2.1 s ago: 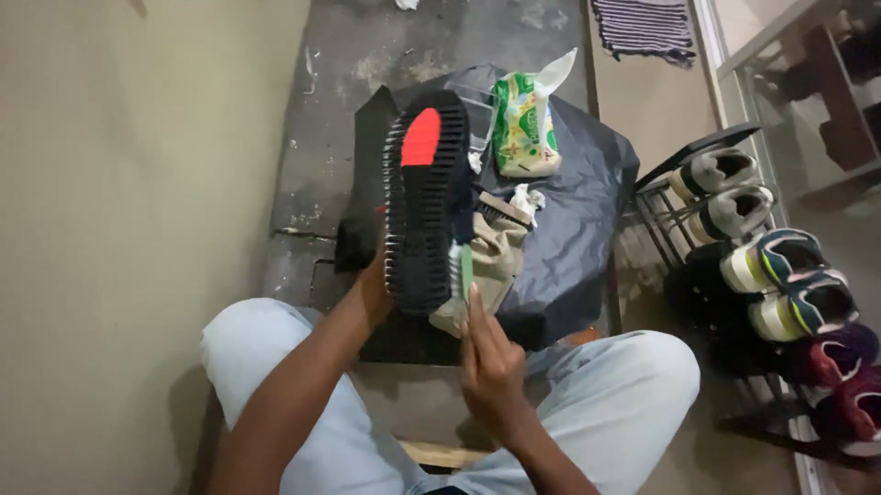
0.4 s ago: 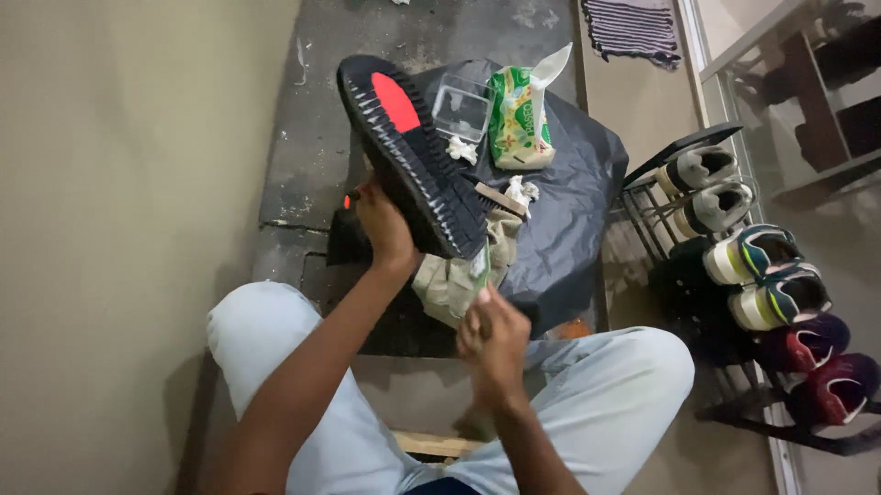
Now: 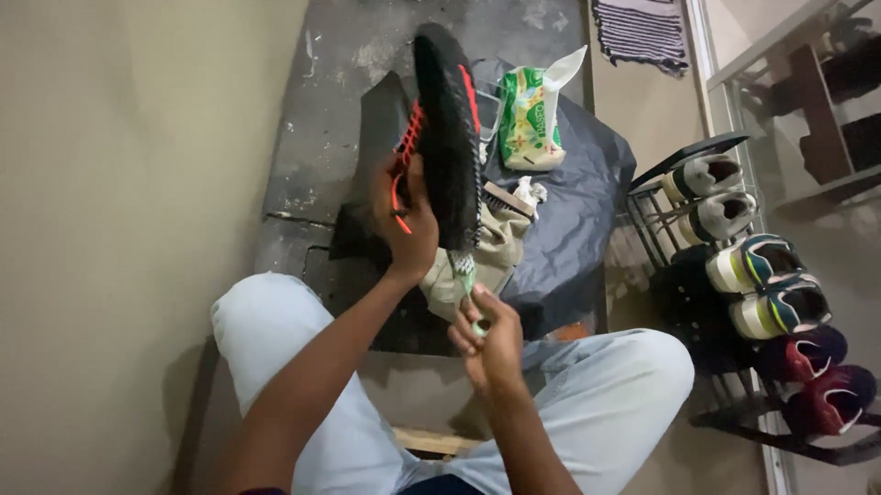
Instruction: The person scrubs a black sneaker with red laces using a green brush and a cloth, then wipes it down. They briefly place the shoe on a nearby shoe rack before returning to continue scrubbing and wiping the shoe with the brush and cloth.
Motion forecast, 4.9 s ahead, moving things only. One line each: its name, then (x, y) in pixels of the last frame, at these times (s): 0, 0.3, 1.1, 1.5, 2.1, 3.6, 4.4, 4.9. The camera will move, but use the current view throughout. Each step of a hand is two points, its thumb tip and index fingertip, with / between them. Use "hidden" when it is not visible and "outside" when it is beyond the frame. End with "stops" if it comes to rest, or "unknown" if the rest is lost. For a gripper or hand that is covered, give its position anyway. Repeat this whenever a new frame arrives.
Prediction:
black sneaker with red laces: (445, 140) (449, 147) (456, 183) (437, 201) (442, 203) (445, 204) (453, 208) (426, 188)
green brush: (467, 286) (480, 271) (585, 196) (576, 191) (586, 202) stops
beige cloth: (485, 258) (485, 258) (485, 258) (485, 258) (506, 249) (513, 276) (525, 267) (480, 256)
left hand: (412, 165)/(413, 162) (415, 169)/(413, 163) (441, 174)/(424, 180) (439, 191)/(420, 186) (432, 201)/(407, 191) (426, 202)/(422, 192) (433, 209)/(431, 199) (408, 185)/(404, 178)
right hand: (474, 286)/(471, 297) (478, 251)/(478, 262) (574, 216)/(582, 203) (549, 218)/(569, 207) (510, 226)/(521, 212) (480, 222)/(476, 202) (493, 205)/(493, 196) (444, 257)/(436, 243)

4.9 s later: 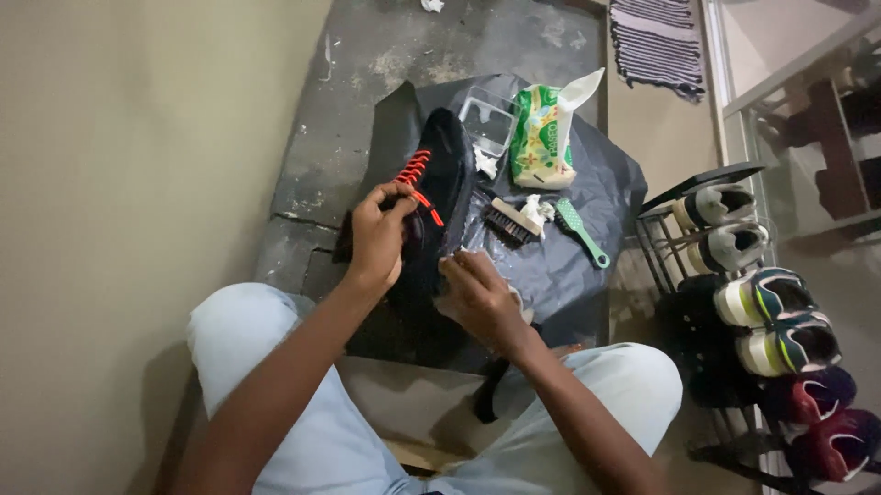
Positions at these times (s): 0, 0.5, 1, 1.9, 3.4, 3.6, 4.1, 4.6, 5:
black sneaker with red laces: (432, 203) (443, 215) (437, 197) (434, 201) (472, 248) (459, 238) (438, 207) (430, 213) (423, 212)
beige cloth: (479, 292) (476, 319) (465, 315) (452, 303) (529, 292) (514, 299) (500, 296) (499, 295) (469, 298)
left hand: (414, 200)/(410, 192) (423, 208)/(420, 197) (413, 197)/(411, 187) (416, 199)/(413, 190) (441, 255)/(443, 245) (433, 243)/(438, 234) (415, 209)/(414, 194) (412, 208)/(410, 195) (425, 215)/(422, 199)
right hand: (445, 275)/(437, 261) (464, 250)/(458, 243) (461, 256)/(454, 247) (446, 275)/(444, 271) (553, 188)/(550, 184) (532, 207)/(530, 207) (442, 283)/(438, 281) (438, 307)/(435, 299) (483, 284)/(482, 269)

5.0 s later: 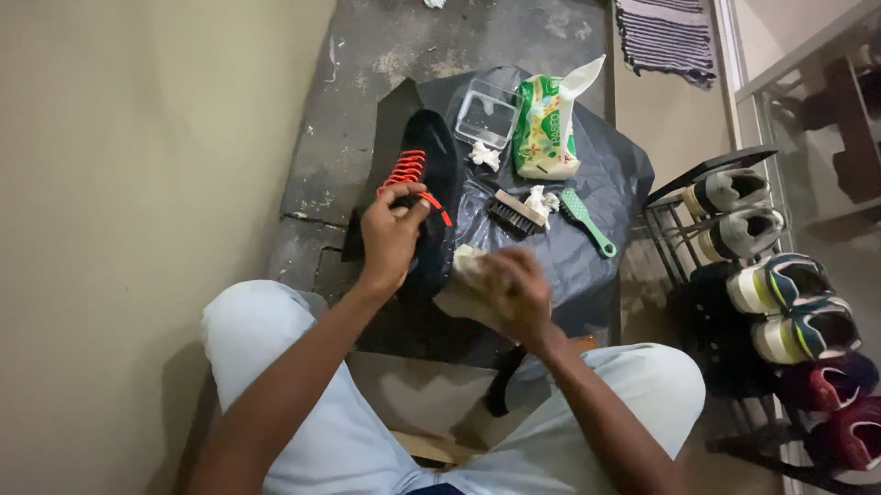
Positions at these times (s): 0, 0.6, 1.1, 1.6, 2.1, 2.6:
black sneaker with red laces: (424, 203) (451, 212) (445, 211) (444, 224) (485, 229) (442, 254)
beige cloth: (471, 286) (514, 285) (512, 297) (534, 273) (540, 278) (484, 245)
left hand: (427, 206)/(423, 191) (465, 237)/(457, 189) (515, 294)/(518, 243) (431, 302)/(434, 269) (500, 244)/(465, 244) (443, 186)/(434, 218)
right hand: (485, 273)/(484, 258) (559, 229)/(561, 216) (514, 265)/(522, 252) (605, 212)/(608, 212) (598, 211)/(604, 199) (472, 250)/(462, 241)

